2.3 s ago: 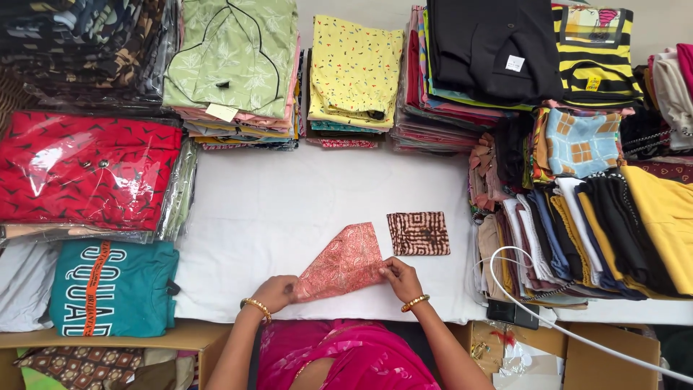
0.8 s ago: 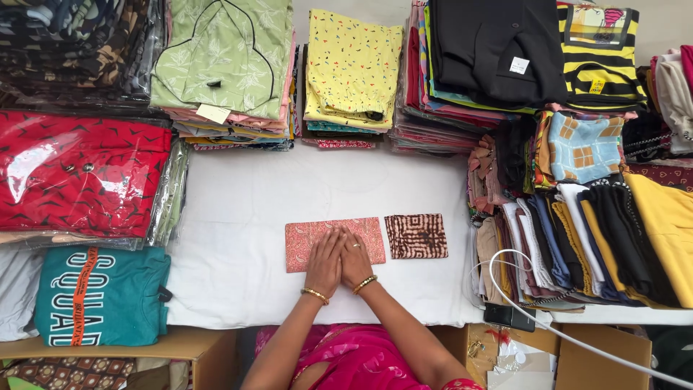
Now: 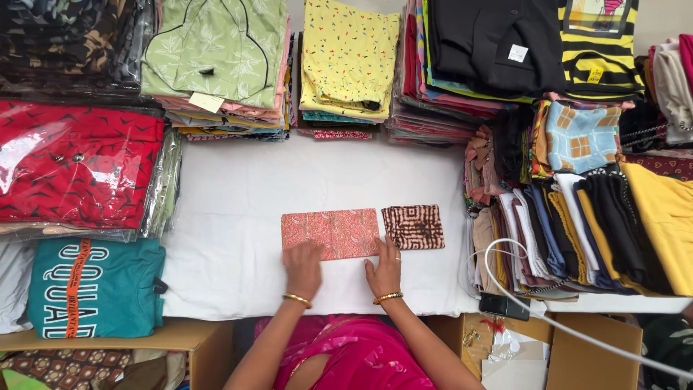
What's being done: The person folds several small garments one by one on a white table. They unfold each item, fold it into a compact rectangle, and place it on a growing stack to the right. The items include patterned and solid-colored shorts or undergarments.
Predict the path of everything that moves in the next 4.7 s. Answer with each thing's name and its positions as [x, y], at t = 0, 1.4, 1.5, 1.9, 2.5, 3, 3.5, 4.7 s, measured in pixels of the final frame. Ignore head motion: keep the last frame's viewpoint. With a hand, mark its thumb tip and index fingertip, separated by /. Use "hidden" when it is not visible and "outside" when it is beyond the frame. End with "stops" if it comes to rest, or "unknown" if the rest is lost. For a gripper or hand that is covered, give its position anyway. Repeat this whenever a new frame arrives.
pink patterned cloth: [330, 233] [307, 242] [307, 243] [309, 242] [322, 254] [416, 231] [419, 236] [431, 261]
brown and cream geometric-print cloth: [413, 226] [413, 226] [413, 226] [413, 226] [413, 226] [413, 226] [413, 226] [412, 242]
left hand: [316, 262]/[321, 243] [289, 252]/[281, 228] [288, 251]/[283, 227] [298, 255]/[300, 235] [316, 259]/[301, 238] [397, 217]/[394, 211] [397, 225]/[404, 211] [416, 252]/[423, 244]
right hand: [367, 261]/[375, 238] [326, 264]/[319, 250] [326, 259]/[318, 245] [324, 250]/[328, 226] [331, 253]/[336, 252] [421, 246]/[427, 242] [423, 248]/[436, 243] [445, 266]/[458, 249]

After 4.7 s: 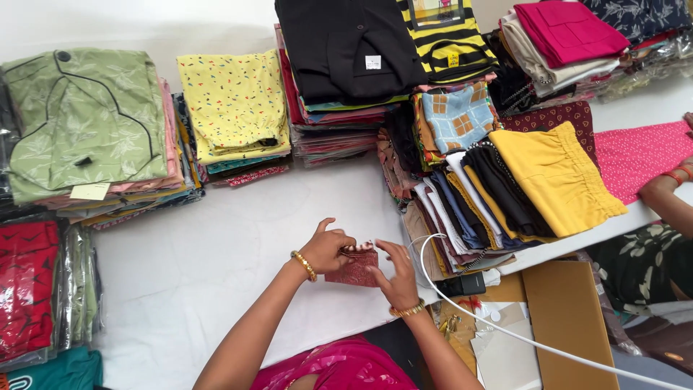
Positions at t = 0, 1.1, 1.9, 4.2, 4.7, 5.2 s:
pink patterned cloth: [352, 266] [420, 146] [443, 121] [432, 123] stops
left hand: [346, 261]/[351, 251] [408, 131]/[415, 117] [434, 122]/[426, 79] outside unknown
right hand: [370, 266]/[376, 247] [447, 131]/[441, 93] [477, 118]/[483, 94] [319, 326]/[323, 292] [326, 328]/[325, 297] [328, 324]/[325, 296]

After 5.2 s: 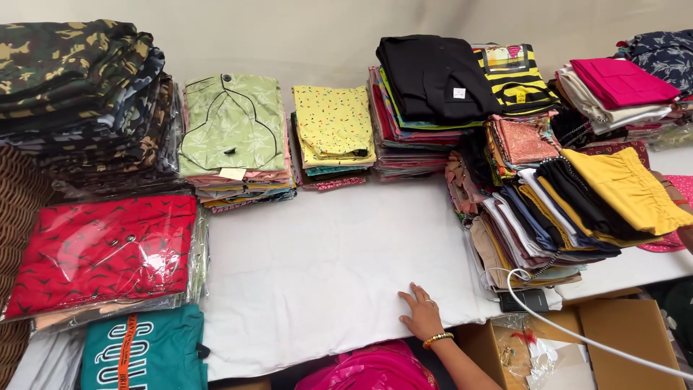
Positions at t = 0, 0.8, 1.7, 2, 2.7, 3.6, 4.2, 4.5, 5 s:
blue patterned satin cloth: hidden [380, 259] [369, 269] [368, 249] [360, 243] [361, 286] [362, 268] [362, 264] [365, 262]
left hand: [22, 350]/[26, 348] [354, 249]/[362, 249] [312, 278]/[318, 280] [318, 217]/[317, 218] [337, 268]/[326, 267] [323, 312]/[329, 311] [316, 257]/[319, 256] [328, 253]/[326, 249] [356, 282]/[355, 258]
right hand: [403, 318]/[401, 292] [384, 261]/[385, 238] [411, 265]/[410, 266] [392, 226]/[399, 230] [398, 273]/[396, 268] [406, 312]/[403, 299] [397, 254]/[402, 253] [392, 256]/[395, 244] [372, 282]/[373, 259]

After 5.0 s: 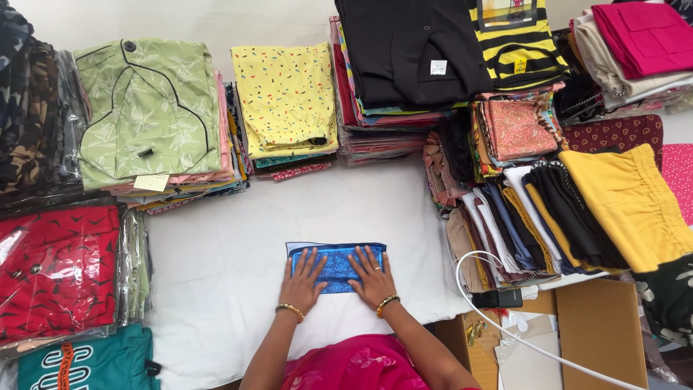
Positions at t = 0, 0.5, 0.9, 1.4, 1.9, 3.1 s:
blue patterned satin cloth: [337, 265] [337, 265] [338, 267] [337, 269] [318, 269] [312, 270]
left hand: [329, 284]/[328, 257] [309, 269]/[298, 242] [352, 295]/[356, 283] [347, 286]/[351, 277] [305, 267]/[304, 260] [309, 289]/[309, 264]
right hand: [347, 281]/[349, 255] [377, 258]/[391, 233] [375, 262]/[387, 238] [372, 277]/[389, 252] [313, 303]/[313, 264] [324, 279]/[331, 249]

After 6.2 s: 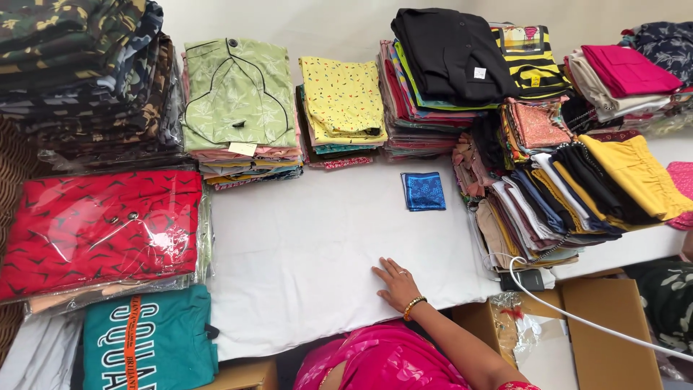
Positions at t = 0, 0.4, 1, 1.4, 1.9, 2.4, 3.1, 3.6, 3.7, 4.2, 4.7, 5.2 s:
beige satin scarf with brown border: hidden hidden hidden [386, 290] [380, 277] [386, 256] [393, 246] [375, 198] [378, 209] [365, 261] [362, 237] [357, 240]
dark brown cloth with white tag: hidden hidden hidden [342, 279] [416, 240] [250, 292] [260, 329] stops
right hand: [379, 294]/[374, 267] [378, 292]/[374, 268] [378, 293]/[371, 274] [380, 284]/[373, 256] [386, 246]/[379, 244] [437, 204]/[437, 198] [468, 187]/[471, 173] [470, 201]/[471, 195] [473, 216]/[473, 212] [446, 204]/[449, 201] [436, 234]/[437, 220] [433, 272]/[426, 260]

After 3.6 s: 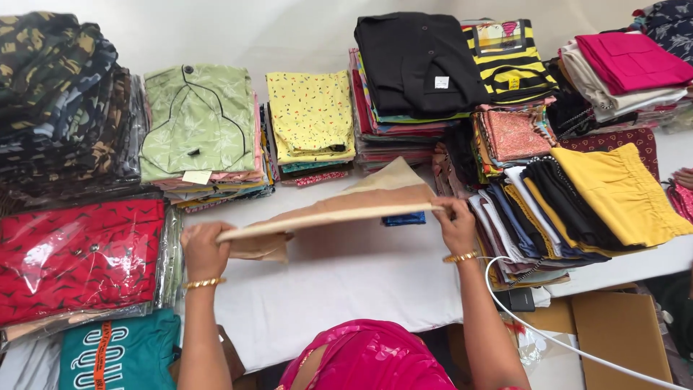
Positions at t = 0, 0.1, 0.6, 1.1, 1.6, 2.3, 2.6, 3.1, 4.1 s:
beige satin scarf with brown border: [330, 211] [336, 221] [331, 272] [333, 246] [331, 247] [334, 244] [338, 247] [331, 244] [332, 236]
left hand: [226, 239]/[230, 229] [225, 263]/[230, 252] [236, 244]/[224, 234] [271, 267]/[283, 245] [239, 289]/[241, 290] [252, 286]/[258, 284] [257, 281]/[261, 274] [246, 254]/[246, 247] [248, 234]/[253, 227]
right hand: [436, 210]/[437, 203] [440, 226]/[440, 221] [420, 209]/[424, 206] [412, 240]/[413, 226] [410, 280]/[402, 267] [380, 285]/[371, 272] [363, 287]/[354, 274] [361, 263]/[353, 257] [417, 218]/[411, 211]

